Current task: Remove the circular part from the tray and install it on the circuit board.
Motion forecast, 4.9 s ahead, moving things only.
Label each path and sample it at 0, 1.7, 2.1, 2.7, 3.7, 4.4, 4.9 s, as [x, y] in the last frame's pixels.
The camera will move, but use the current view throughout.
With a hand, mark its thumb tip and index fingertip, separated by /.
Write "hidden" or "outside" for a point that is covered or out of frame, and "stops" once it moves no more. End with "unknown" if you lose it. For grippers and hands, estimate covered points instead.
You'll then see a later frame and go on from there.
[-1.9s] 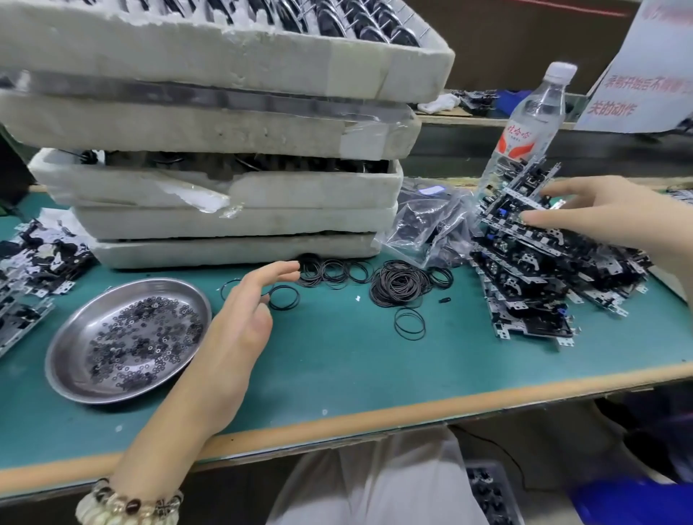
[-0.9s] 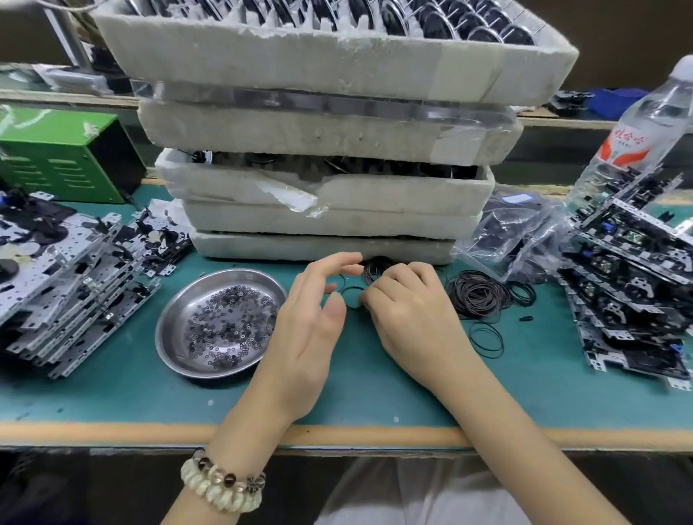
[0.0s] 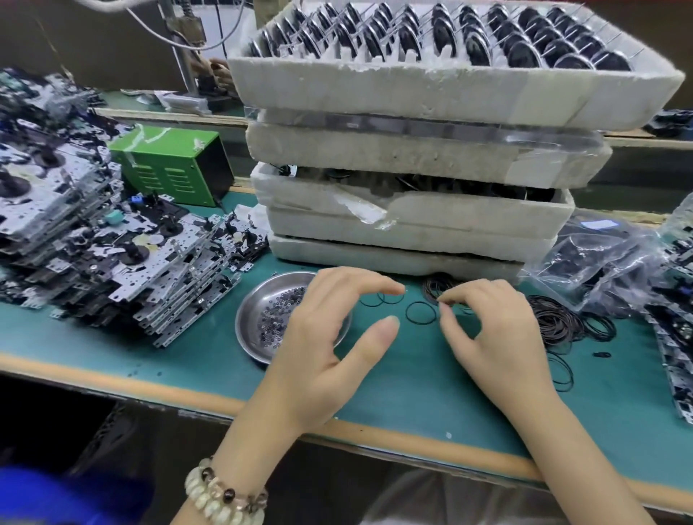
metal cassette mechanism board: hidden hidden hidden [294, 238] [455, 378] [447, 373] [447, 373]
thin black rubber belt: hidden hidden hidden [529, 260] [546, 263] [539, 268] [542, 271]
left hand: [386, 311]/[398, 291] [19, 118]/[12, 141] unknown
right hand: [446, 311]/[445, 306] [454, 306]/[453, 305] [454, 304]/[453, 306] [537, 271]/[530, 271] [551, 269]/[548, 272] [555, 271]/[548, 277] [556, 271]/[550, 279]

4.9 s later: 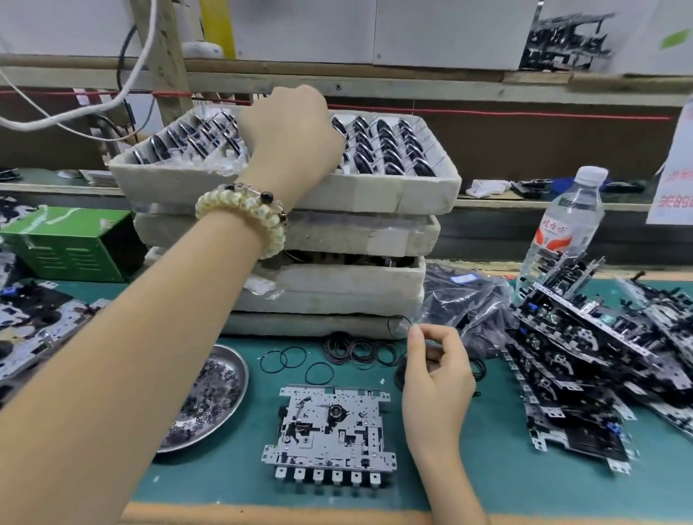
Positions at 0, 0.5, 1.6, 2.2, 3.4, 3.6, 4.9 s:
round metal flywheel: hidden [336, 270] [340, 361] [315, 404] [303, 430] [301, 435] [297, 438]
thin black rubber belt: [401, 327] [370, 335] [356, 347] hidden hidden hidden hidden
left hand: [316, 126]/[306, 132] [338, 239]/[331, 252] [322, 353]/[329, 372] [290, 387]/[292, 390] [285, 482]/[303, 417] [289, 475]/[305, 430] [294, 477]/[305, 416]
right hand: [415, 326]/[410, 333] [382, 334]/[383, 339] [364, 345]/[378, 362] [329, 380]/[353, 399] [300, 445]/[345, 437] [299, 444]/[345, 441] [386, 347]/[345, 367]

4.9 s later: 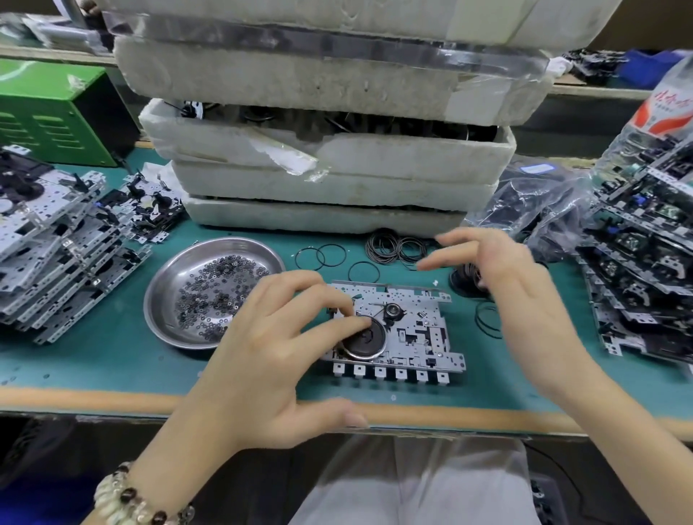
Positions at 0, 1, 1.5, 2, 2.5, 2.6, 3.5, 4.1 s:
metal cassette mechanism board: [392, 330] [458, 275] [383, 330] [383, 330] [383, 330] [383, 330] [399, 327] [397, 329]
round metal flywheel: [363, 338] [442, 307] hidden hidden hidden hidden hidden hidden
left hand: [375, 380]/[360, 316] [193, 289]/[238, 223] [149, 278]/[203, 230] [158, 270]/[203, 242] [163, 273]/[208, 243] [163, 270]/[209, 243] [411, 374]/[388, 265] [413, 374]/[390, 278]
right hand: [478, 238]/[415, 262] [467, 239]/[509, 271] [294, 320]/[286, 319] [222, 265]/[221, 275] [229, 274]/[238, 257] [228, 266]/[244, 272] [411, 302]/[418, 309] [420, 307]/[429, 312]

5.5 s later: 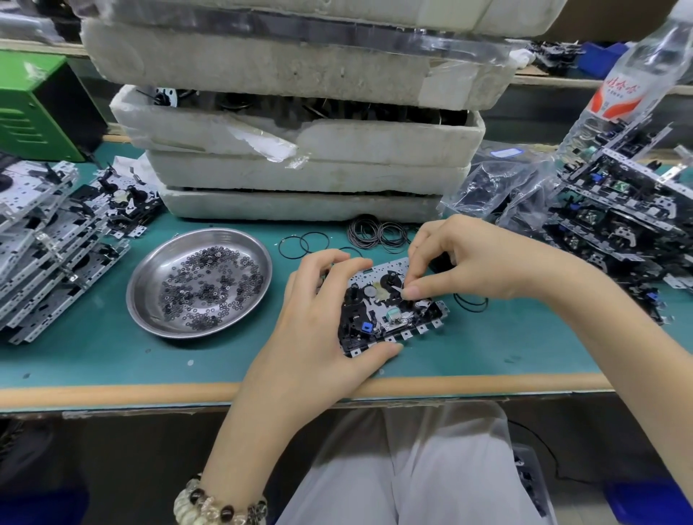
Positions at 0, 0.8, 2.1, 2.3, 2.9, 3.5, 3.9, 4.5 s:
metal cassette mechanism board: [388, 305] [373, 309] [378, 316] [372, 304] [373, 299] [459, 241] hidden hidden
left hand: [397, 350]/[374, 267] [402, 352]/[373, 271] [397, 351]/[370, 244] [378, 330]/[355, 227] [354, 325]/[349, 236] [360, 299]/[340, 232] unknown
right hand: [395, 302]/[400, 299] [403, 285]/[419, 277] [412, 284]/[418, 279] [393, 284]/[405, 289] [369, 344]/[356, 251] [431, 291]/[440, 211] unknown

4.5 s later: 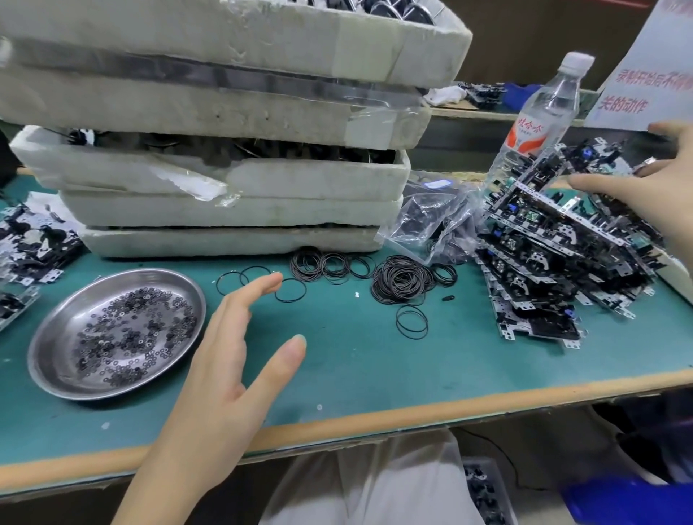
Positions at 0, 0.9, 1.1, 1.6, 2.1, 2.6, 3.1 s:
thin black rubber belt: [412, 320] [412, 320] [412, 320] [399, 291] [347, 285] [355, 283] [358, 277]

